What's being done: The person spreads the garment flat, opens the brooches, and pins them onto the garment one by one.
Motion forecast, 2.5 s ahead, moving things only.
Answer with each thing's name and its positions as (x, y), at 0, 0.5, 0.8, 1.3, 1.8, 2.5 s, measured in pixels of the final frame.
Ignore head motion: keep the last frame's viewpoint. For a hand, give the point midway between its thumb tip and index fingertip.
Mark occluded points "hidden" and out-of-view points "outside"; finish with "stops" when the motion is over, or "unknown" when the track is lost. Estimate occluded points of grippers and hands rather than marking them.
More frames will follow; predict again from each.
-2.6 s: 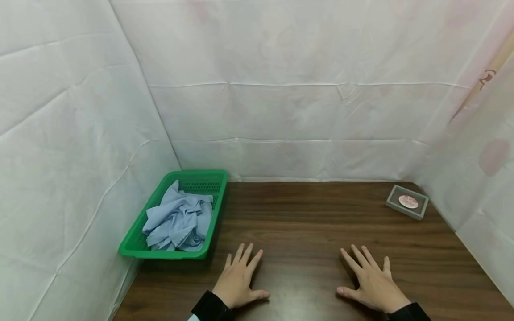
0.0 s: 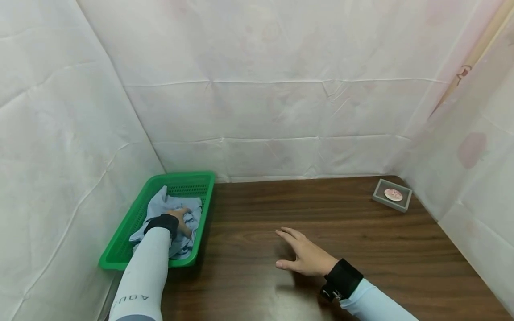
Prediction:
light blue button-up shirt: (177, 227) (179, 227) (180, 227) (182, 228) (184, 216) (185, 209)
right hand: (275, 249) (273, 249) (273, 250) (274, 249) (272, 243) (265, 233)

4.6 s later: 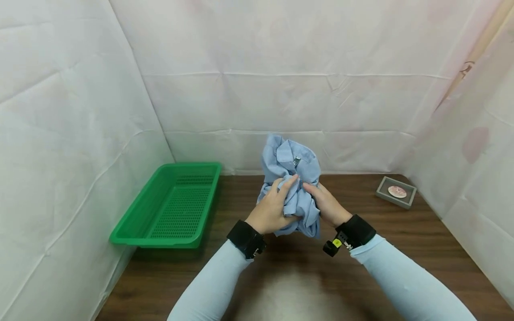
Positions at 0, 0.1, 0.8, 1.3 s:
light blue button-up shirt: (292, 185) (294, 189) (294, 206) (294, 208)
left hand: (299, 199) (299, 201) (276, 210) (266, 199)
right hand: (302, 176) (303, 178) (311, 182) (311, 184)

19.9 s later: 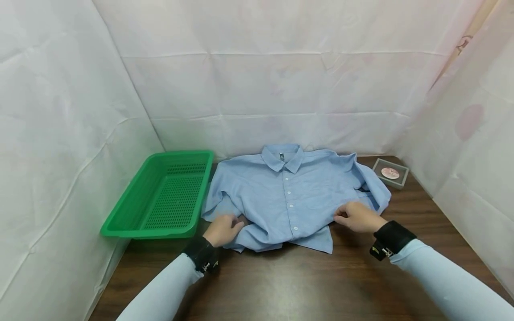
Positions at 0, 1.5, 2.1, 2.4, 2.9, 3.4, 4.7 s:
light blue button-up shirt: hidden (290, 198) (289, 200) (290, 205) (292, 219) stops

